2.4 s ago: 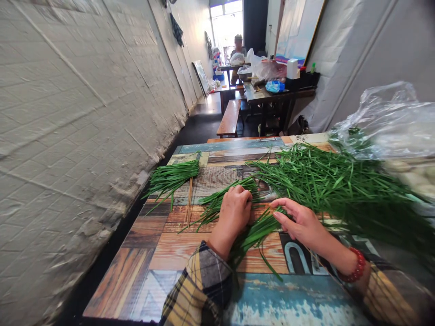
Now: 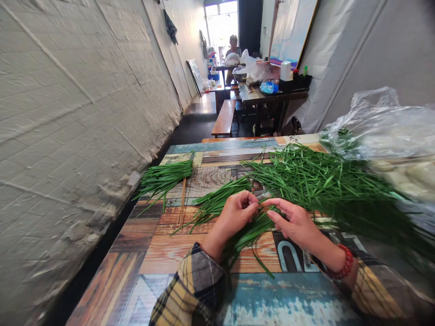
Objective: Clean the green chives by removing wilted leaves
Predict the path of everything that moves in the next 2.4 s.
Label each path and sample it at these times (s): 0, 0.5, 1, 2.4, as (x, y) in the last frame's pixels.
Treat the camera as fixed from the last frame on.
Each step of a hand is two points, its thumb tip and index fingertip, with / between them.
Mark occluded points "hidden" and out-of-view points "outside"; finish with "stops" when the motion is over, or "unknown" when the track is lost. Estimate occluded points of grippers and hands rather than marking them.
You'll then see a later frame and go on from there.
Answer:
left hand: (261, 204)/(258, 207) (262, 206)/(260, 211) (263, 210)/(267, 213) (250, 203)/(254, 203)

